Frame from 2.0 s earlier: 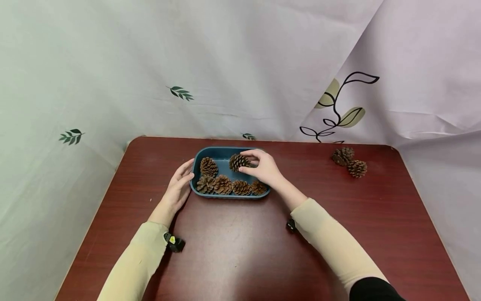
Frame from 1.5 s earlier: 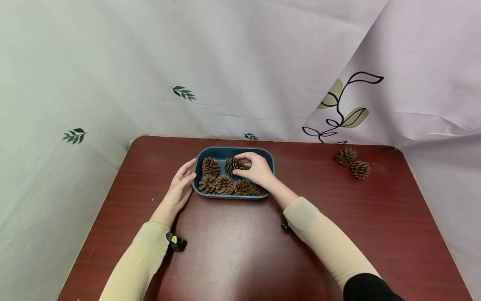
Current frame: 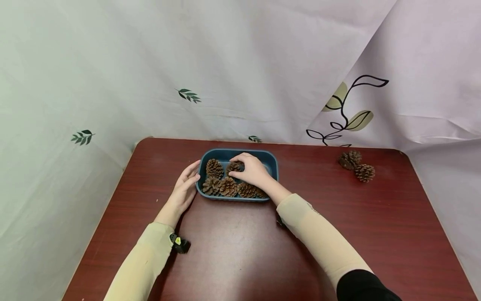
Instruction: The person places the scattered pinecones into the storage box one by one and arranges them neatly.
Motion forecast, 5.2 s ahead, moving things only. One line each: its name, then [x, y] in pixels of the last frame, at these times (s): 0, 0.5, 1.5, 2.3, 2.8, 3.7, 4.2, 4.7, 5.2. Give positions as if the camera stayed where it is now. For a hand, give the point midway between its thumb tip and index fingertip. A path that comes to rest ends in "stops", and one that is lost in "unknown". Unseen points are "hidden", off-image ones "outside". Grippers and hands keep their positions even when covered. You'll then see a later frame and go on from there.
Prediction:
right hand: [225, 168] [221, 169] [229, 165] [265, 157] [293, 158] [331, 167] [346, 171] [359, 175] [374, 175]

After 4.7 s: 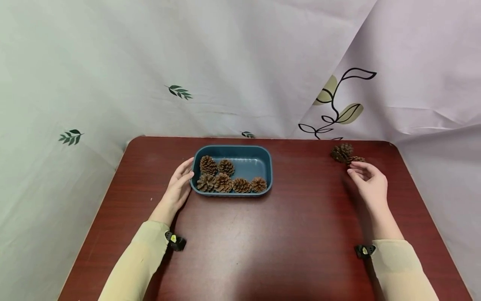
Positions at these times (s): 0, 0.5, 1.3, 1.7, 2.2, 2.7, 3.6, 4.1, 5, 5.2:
brown pinecone: [358, 161] [358, 161] [358, 161] [356, 164] [356, 163] [356, 164] [340, 163] [326, 163] [304, 163] [300, 163]
right hand: [351, 167] [365, 167] [364, 167] [359, 165] [359, 165] [360, 165] [344, 162] [330, 161] [307, 161] [302, 162]

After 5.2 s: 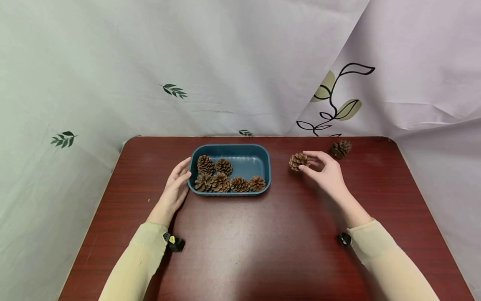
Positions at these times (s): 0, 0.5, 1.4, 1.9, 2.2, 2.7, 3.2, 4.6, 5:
brown pinecone: [298, 162] [284, 160] [250, 161] [243, 163] [242, 165] [241, 167] stops
right hand: [301, 160] [284, 158] [247, 159] [238, 161] [237, 163] [234, 166] [232, 167] [244, 158] [256, 154]

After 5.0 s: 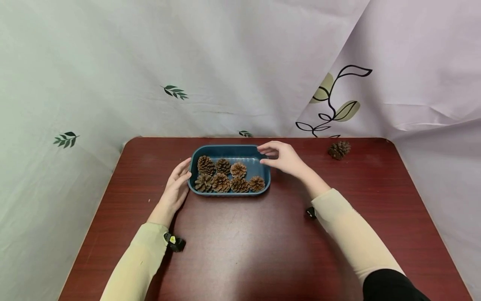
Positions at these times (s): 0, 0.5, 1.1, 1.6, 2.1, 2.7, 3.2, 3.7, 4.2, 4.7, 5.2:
right hand: [256, 155] [273, 154] [295, 155] [317, 155] [338, 152] [351, 149] [353, 147] [352, 145] [348, 144] stops

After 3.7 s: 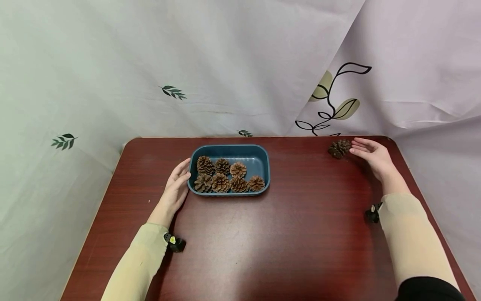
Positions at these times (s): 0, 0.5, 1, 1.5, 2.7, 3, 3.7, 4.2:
dark brown pinecone: [340, 149] [340, 149] [339, 149] [339, 146] [323, 148] [312, 149] [286, 152] [271, 153]
right hand: [352, 143] [349, 143] [343, 143] [345, 143] [326, 143] [315, 145] [288, 149] [271, 151]

